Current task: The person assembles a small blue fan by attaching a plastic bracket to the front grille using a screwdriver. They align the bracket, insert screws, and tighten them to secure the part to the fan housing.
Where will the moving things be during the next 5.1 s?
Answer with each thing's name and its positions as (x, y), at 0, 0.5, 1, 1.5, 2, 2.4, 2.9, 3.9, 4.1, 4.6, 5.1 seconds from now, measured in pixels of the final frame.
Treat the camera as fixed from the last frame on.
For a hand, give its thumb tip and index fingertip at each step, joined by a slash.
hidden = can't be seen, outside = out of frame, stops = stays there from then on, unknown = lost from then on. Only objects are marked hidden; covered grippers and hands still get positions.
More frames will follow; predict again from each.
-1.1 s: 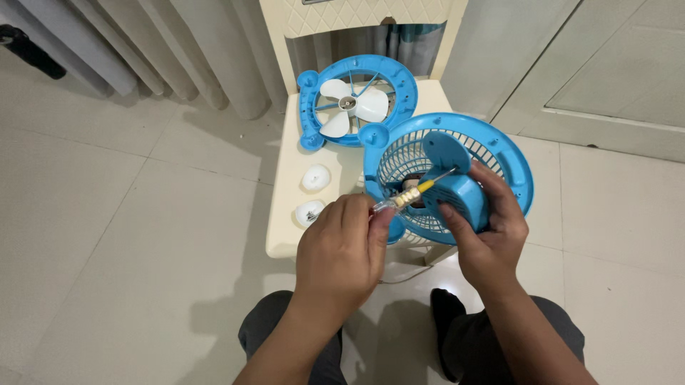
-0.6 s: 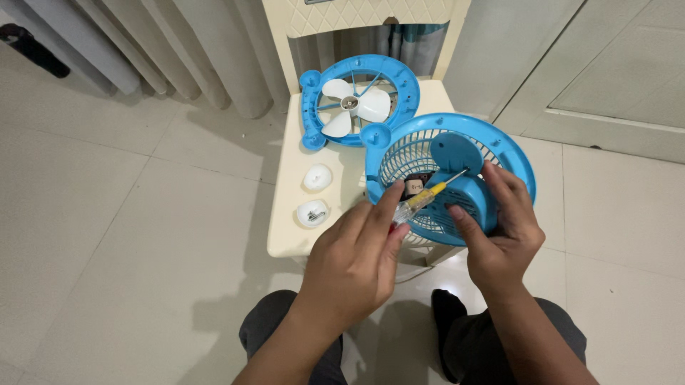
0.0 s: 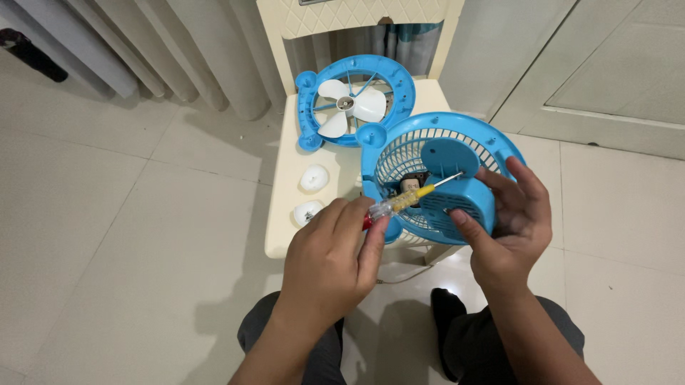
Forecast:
yellow and red screwdriver: (407, 199) (420, 207) (418, 209) (417, 211) (429, 213) (426, 218) (421, 213) (323, 198) (341, 189) (362, 189) hidden
blue motor cover with bracket: (457, 189) (471, 189) (466, 192) (468, 192) (474, 188) (468, 189) (464, 194) (462, 192) (461, 191) (454, 191) (440, 202)
left hand: (385, 224)/(372, 205) (400, 243)/(389, 218) (397, 235)/(382, 219) (399, 235)/(379, 223) (410, 251)/(394, 223) (412, 256)/(393, 226) (395, 250)/(388, 218) (319, 197)/(306, 221) (345, 187)/(334, 198) (364, 214)/(354, 199) (377, 195)/(375, 186)
right hand: (454, 212)/(511, 163) (463, 209)/(521, 183) (458, 213)/(515, 172) (461, 214)/(524, 180) (466, 212)/(531, 179) (462, 214)/(524, 181) (459, 215)/(520, 176) (462, 211)/(520, 176) (462, 208)/(518, 169) (458, 205)/(505, 159) (432, 215)/(476, 186)

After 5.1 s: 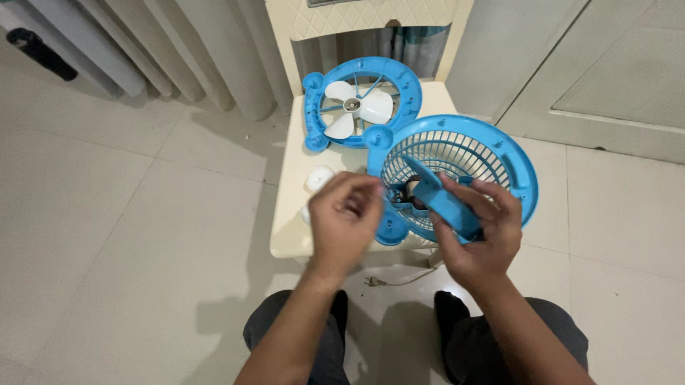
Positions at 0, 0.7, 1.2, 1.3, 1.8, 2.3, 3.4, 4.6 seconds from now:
blue motor cover with bracket: (442, 200) (431, 215) (430, 213) (430, 213) (431, 215) (435, 199) (429, 162) (384, 133)
left hand: (379, 193)/(377, 183) (416, 205)/(412, 199) (416, 206)/(409, 203) (413, 204)/(408, 203) (415, 203)/(411, 199) (377, 172)/(375, 168) (432, 146)/(433, 148) (381, 117)/(390, 118)
right hand: (434, 214)/(478, 184) (417, 221)/(456, 204) (418, 221)/(450, 205) (417, 221)/(449, 205) (417, 220)/(451, 208) (434, 216)/(485, 179) (444, 152)/(450, 140) (464, 153)/(471, 149)

